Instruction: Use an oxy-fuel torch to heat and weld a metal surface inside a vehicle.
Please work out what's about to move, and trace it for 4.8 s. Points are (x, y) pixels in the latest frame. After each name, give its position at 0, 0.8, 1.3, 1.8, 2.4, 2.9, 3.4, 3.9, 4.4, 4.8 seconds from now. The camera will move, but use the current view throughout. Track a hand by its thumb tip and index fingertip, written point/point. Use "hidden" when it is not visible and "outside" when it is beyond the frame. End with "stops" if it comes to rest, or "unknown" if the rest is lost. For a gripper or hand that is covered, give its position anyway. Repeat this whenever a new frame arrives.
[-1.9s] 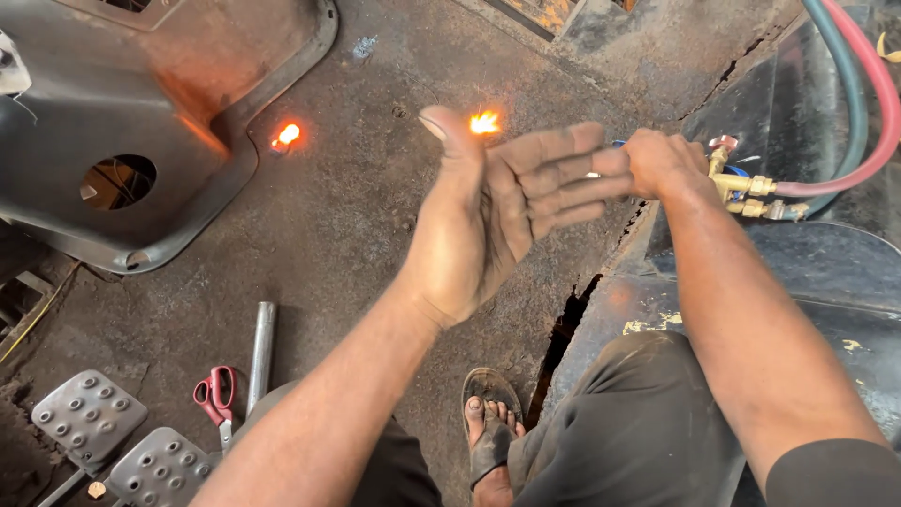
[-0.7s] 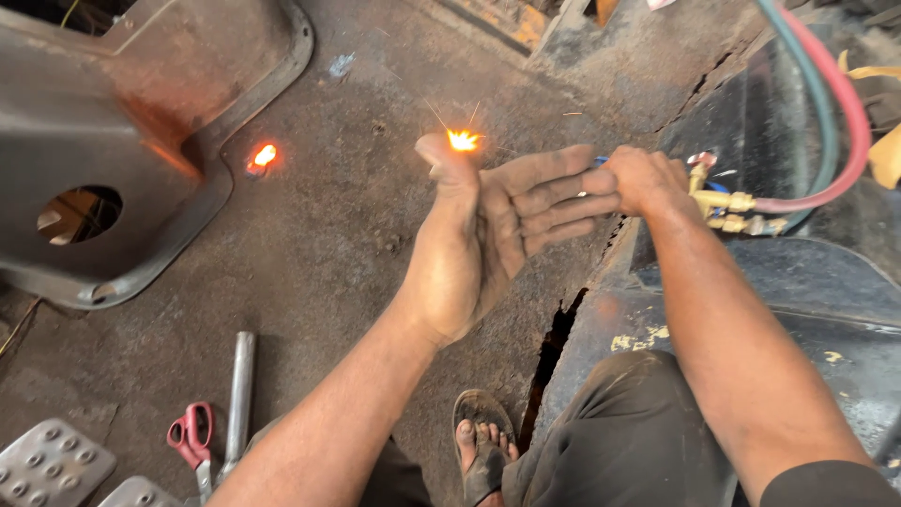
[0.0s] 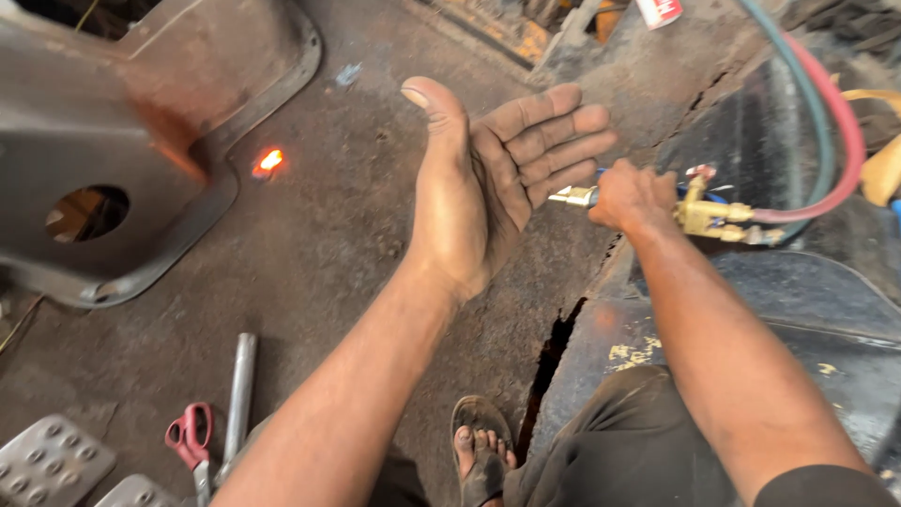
left hand: (409, 101)/(579, 99) (489, 132)/(595, 146) (281, 87)/(474, 72) (331, 102)/(503, 80) (323, 104)/(503, 82) (326, 100)/(507, 81) (325, 96)/(506, 84) (332, 98)/(508, 84) (340, 98)/(512, 88) (340, 99)/(514, 87)
right hand: (599, 215)/(608, 197) (609, 196)/(612, 180) (604, 205)/(604, 184) stops

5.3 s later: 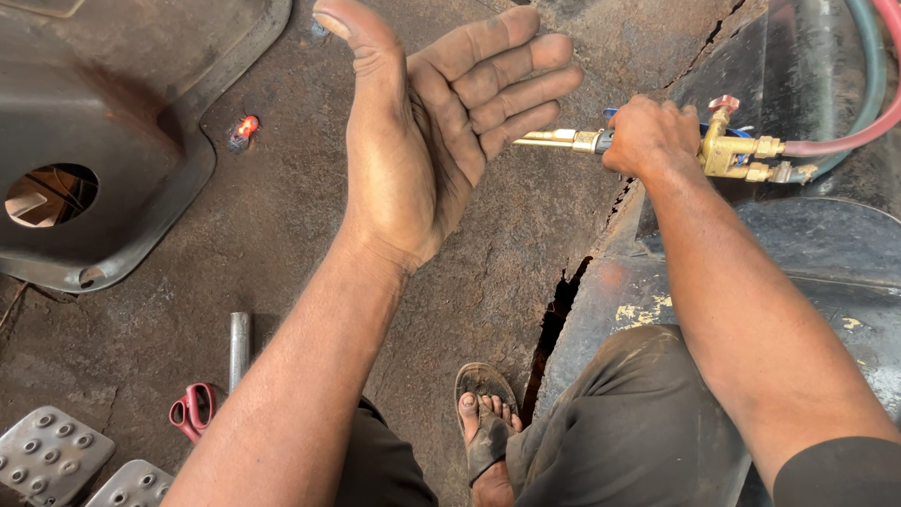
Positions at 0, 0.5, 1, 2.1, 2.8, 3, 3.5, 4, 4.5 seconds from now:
left hand: (323, 31)/(527, 21) (319, 34)/(523, 22) (300, 32)/(518, 23) (136, 24)/outside (147, 27)/outside (159, 29)/outside (195, 29)/(464, 5) (198, 28)/(466, 14) (203, 27)/(466, 11)

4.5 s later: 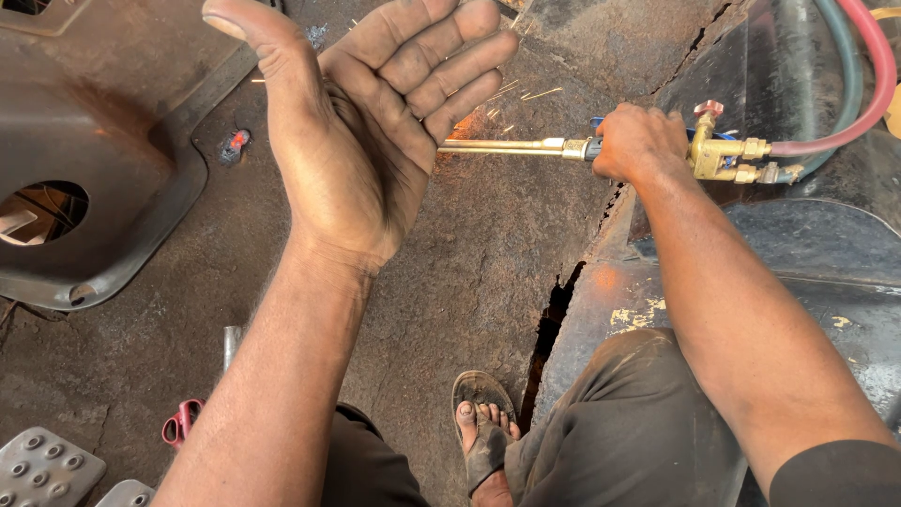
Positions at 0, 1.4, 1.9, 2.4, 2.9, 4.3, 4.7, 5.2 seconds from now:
left hand: (200, 47)/(453, 25) (205, 47)/(453, 34) (213, 45)/(458, 22) (216, 46)/(460, 19) (219, 44)/(454, 15) (509, 267)/(446, 263) (518, 278)/(450, 267) (516, 280)/(461, 256)

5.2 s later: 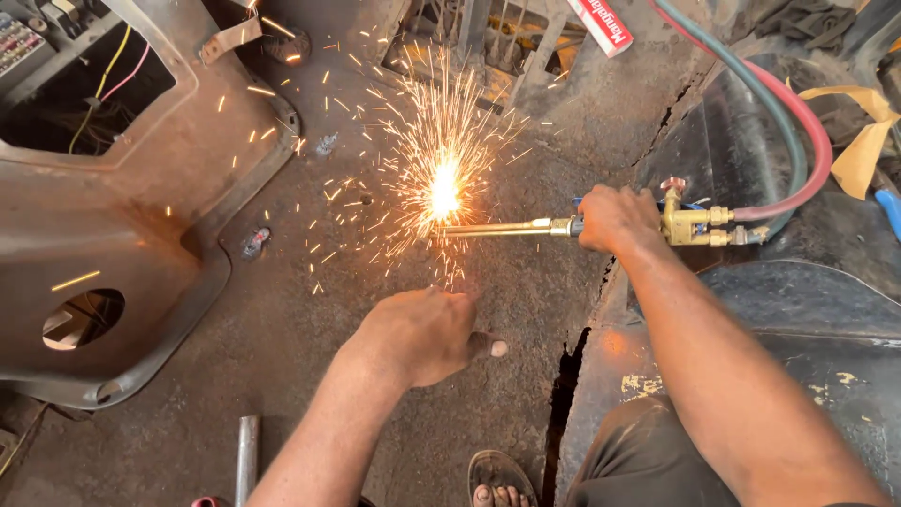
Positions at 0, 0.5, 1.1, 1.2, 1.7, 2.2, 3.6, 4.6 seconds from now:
left hand: (501, 350)/(452, 330) (459, 325)/(407, 336) (510, 386)/(459, 383) (515, 391)/(458, 387) (519, 389)/(460, 385) (517, 388)/(459, 386) (515, 391)/(461, 386) (517, 391)/(467, 383)

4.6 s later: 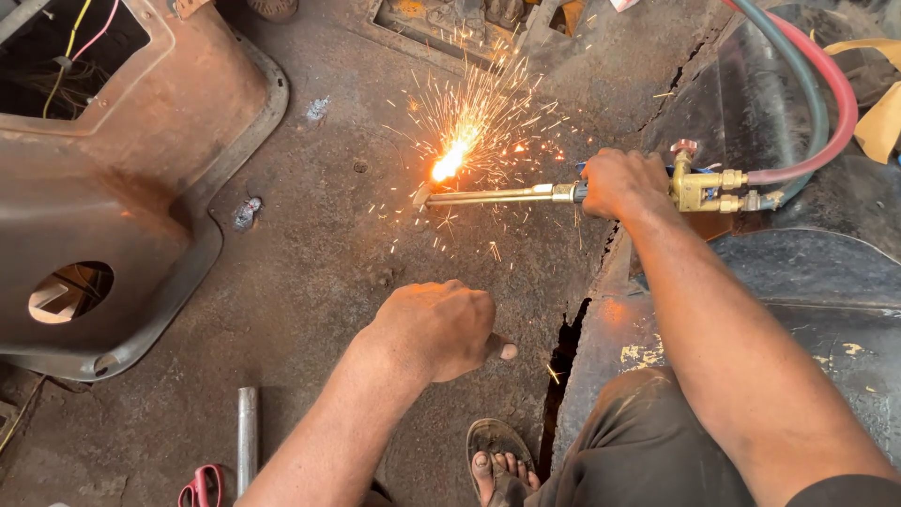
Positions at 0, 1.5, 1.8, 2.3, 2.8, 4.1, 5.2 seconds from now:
brass oxy-fuel cutting torch: (562, 193) (527, 277) (524, 282) (537, 276) (534, 273) (525, 269) (532, 283)
left hand: (516, 357)/(464, 350) (450, 207)/(418, 208) (463, 209)/(419, 212) (431, 179)/(402, 198) (382, 209)/(412, 201) (607, 468)/(558, 308) (585, 452)/(515, 302)
right hand: (596, 205)/(587, 189) (564, 279)/(544, 262) (563, 282)/(539, 266) (577, 278)/(555, 259) (571, 275)/(549, 255) (562, 267)/(547, 247) (572, 285)/(550, 268)

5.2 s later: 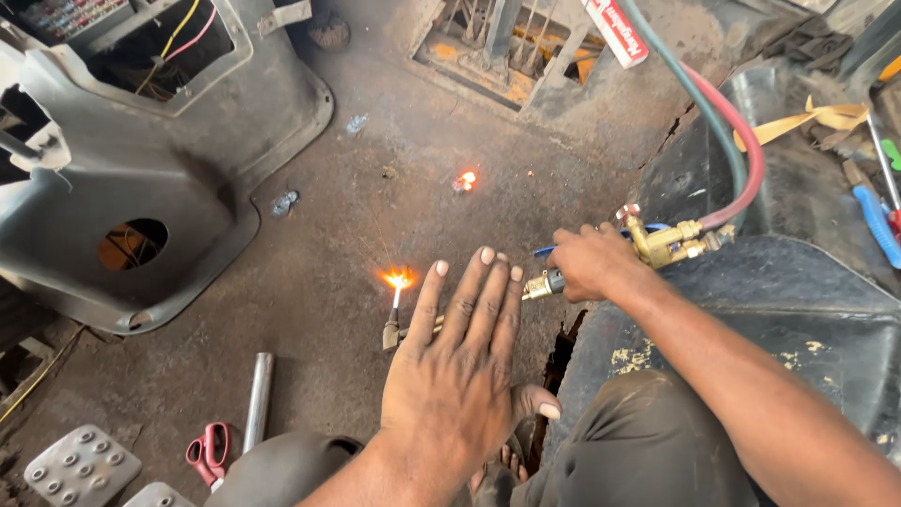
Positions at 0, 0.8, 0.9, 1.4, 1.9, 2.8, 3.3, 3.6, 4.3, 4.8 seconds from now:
brass oxy-fuel cutting torch: (538, 286) (540, 281) (540, 280) (549, 269) (547, 267) (533, 279) (534, 280) (537, 281) (542, 277) (540, 272)
left hand: (563, 400)/(516, 268) (561, 397)/(517, 273) (560, 398)/(525, 264) (554, 419)/(545, 280) (560, 426)/(548, 282) (557, 418)/(545, 279) (556, 422)/(547, 275) (557, 426)/(548, 285) (573, 487)/(584, 360) (577, 477)/(583, 356)

